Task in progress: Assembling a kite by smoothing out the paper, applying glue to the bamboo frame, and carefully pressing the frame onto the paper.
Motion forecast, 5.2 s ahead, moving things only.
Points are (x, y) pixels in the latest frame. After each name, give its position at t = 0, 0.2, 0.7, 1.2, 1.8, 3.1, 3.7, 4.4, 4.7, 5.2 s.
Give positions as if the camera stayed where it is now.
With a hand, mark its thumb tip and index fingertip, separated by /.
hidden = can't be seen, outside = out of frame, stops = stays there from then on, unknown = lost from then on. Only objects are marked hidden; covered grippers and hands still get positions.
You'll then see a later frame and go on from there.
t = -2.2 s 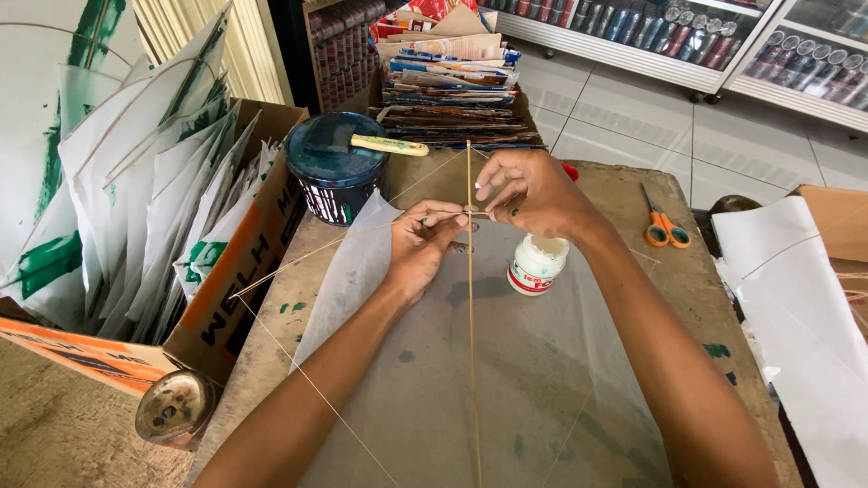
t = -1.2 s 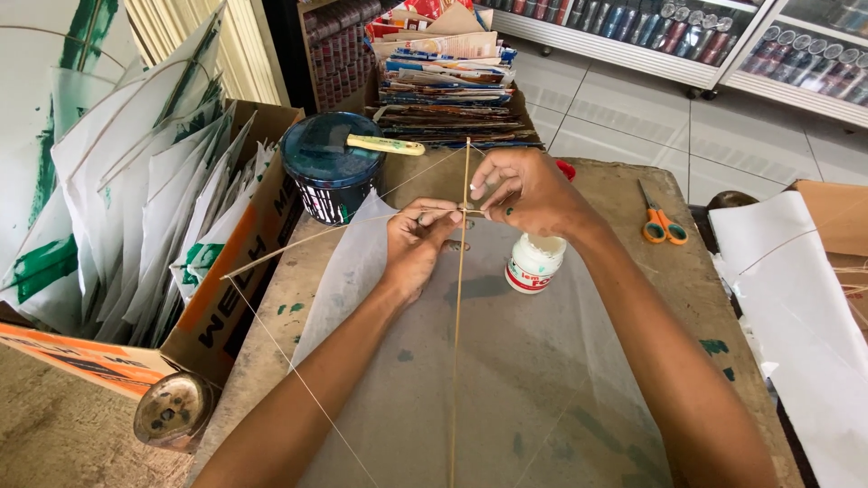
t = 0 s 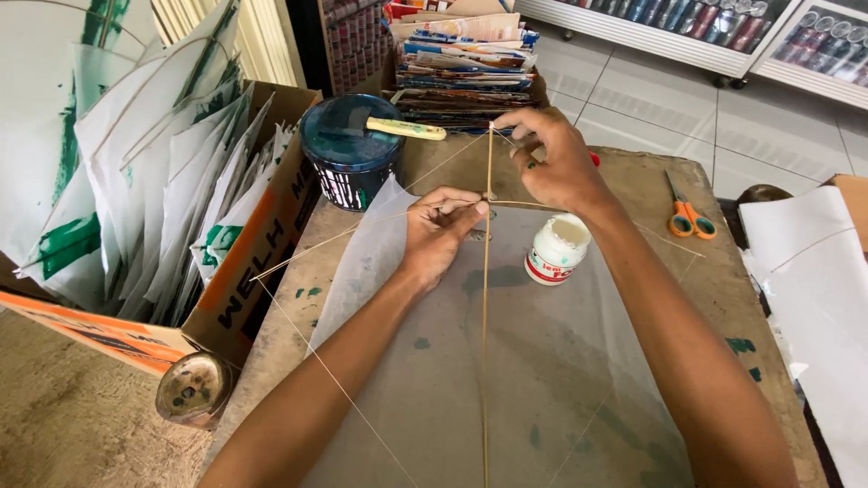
right hand: (515, 154)/(496, 124) (518, 152)/(497, 123) (517, 157)/(493, 137) (522, 158)/(492, 134) (524, 163)/(492, 154) (527, 174)/(495, 161) (533, 167)/(502, 143) (529, 175)/(494, 150) (528, 181)/(492, 183) (532, 179)/(492, 183)

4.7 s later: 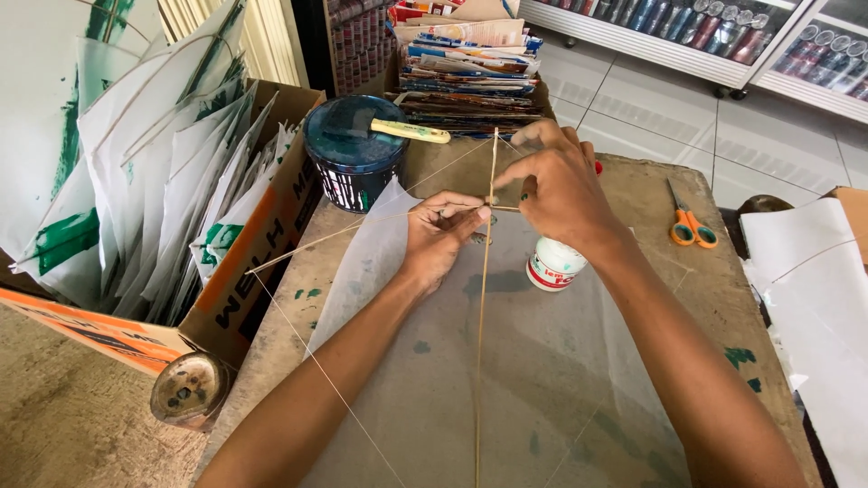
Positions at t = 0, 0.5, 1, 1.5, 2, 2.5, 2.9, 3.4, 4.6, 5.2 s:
right hand: (534, 187)/(497, 189) (538, 186)/(498, 188) (537, 194)/(504, 145) (532, 195)/(498, 182) (546, 183)/(507, 134) (533, 197)/(497, 187) (535, 197)/(498, 189) (544, 191)/(506, 182) (538, 191)/(500, 163) (534, 197)/(492, 175)

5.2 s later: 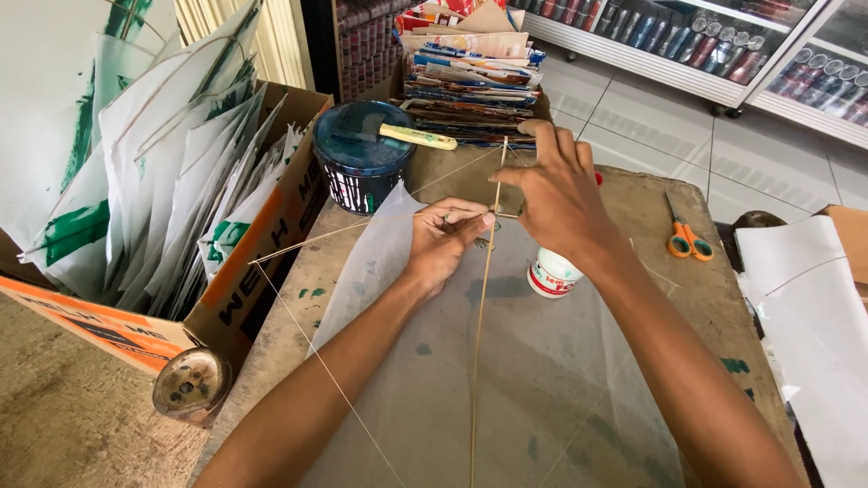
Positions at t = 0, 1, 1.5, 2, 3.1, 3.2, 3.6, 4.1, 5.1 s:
right hand: (538, 204)/(497, 182) (545, 193)/(505, 130) (542, 227)/(500, 199) (542, 226)/(497, 210) (593, 269)/(583, 248) (565, 281)/(574, 258) (546, 290)/(559, 263) (542, 290)/(558, 265) (565, 254)/(556, 210)

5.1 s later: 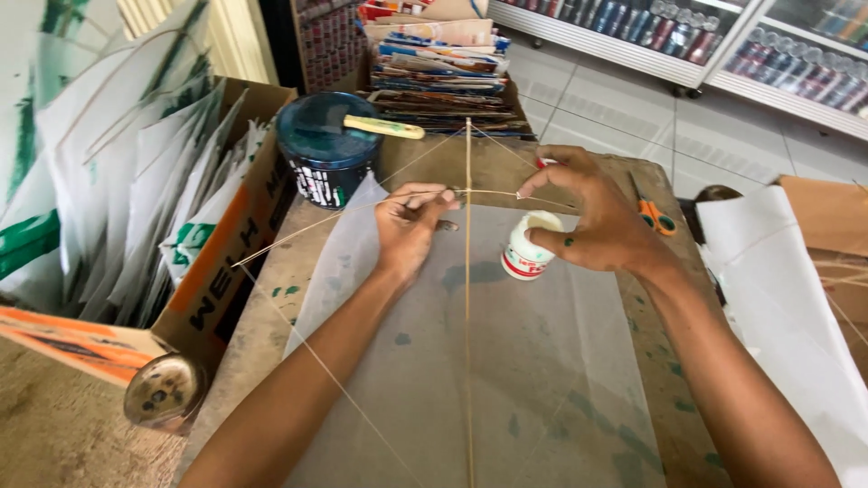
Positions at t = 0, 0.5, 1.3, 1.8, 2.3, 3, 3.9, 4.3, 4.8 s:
right hand: (532, 234)/(521, 192) (501, 207)/(472, 182) (502, 208)/(472, 184) (501, 210)/(467, 180) (510, 206)/(473, 184) (505, 209)/(472, 171) (505, 216)/(468, 202) (523, 202)/(495, 180) (534, 199)/(510, 168)

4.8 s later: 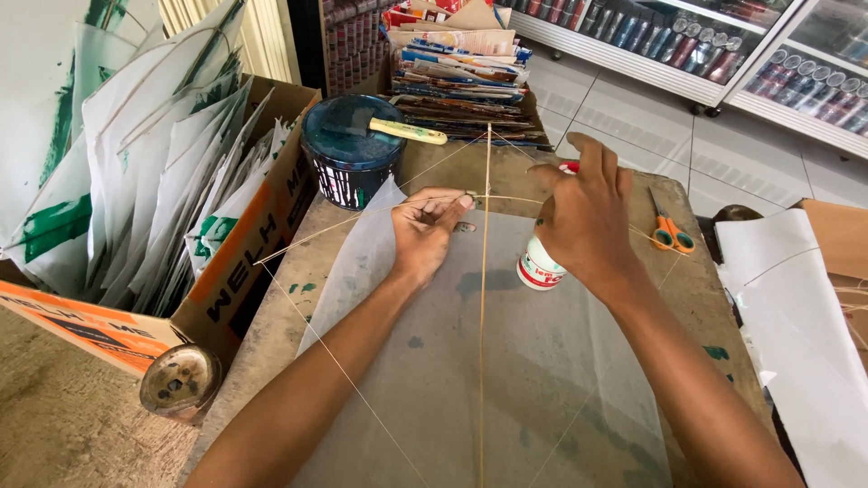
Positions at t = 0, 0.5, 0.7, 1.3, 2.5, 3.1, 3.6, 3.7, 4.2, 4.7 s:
right hand: (558, 210)/(535, 178) (526, 226)/(494, 202) (524, 227)/(495, 200) (524, 226)/(497, 196) (522, 236)/(491, 225) (585, 236)/(559, 236) (538, 285)/(552, 263) (538, 287)/(553, 262) (534, 293)/(551, 259) (566, 256)/(564, 213)

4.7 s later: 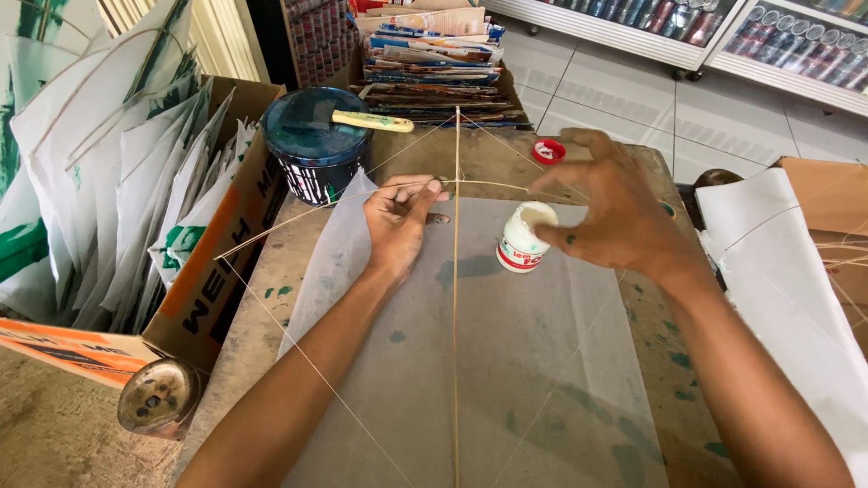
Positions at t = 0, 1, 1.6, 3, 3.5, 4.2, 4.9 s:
right hand: (537, 236)/(532, 192) (486, 224)/(458, 200) (487, 223)/(457, 191) (485, 231)/(458, 226) (497, 222)/(462, 193) (486, 227)/(466, 206) (482, 240)/(455, 226)

